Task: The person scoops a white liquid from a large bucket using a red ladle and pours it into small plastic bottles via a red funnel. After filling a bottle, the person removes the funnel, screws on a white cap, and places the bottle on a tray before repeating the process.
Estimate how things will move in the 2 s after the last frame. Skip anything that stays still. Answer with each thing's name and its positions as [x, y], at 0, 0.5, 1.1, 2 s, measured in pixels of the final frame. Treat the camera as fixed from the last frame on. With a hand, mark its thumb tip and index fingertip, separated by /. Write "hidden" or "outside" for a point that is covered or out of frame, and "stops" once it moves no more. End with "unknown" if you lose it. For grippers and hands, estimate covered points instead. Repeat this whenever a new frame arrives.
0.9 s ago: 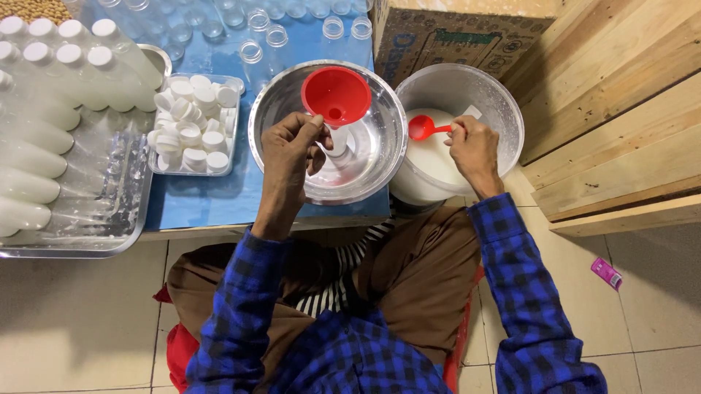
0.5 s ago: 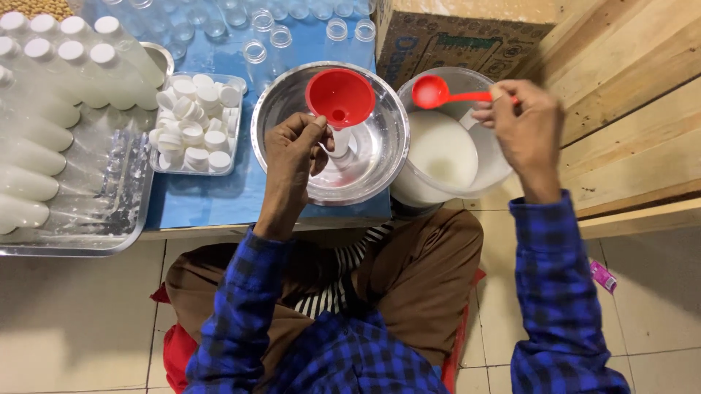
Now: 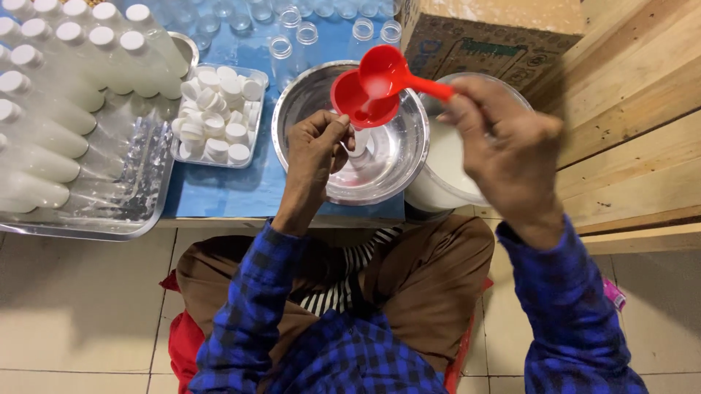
red plastic ladle: [396, 76] [376, 93] [393, 66] [448, 136]
right hand: [449, 99]/[450, 82] [431, 139]/[410, 134] [460, 135]/[449, 117] [472, 137]/[471, 134]

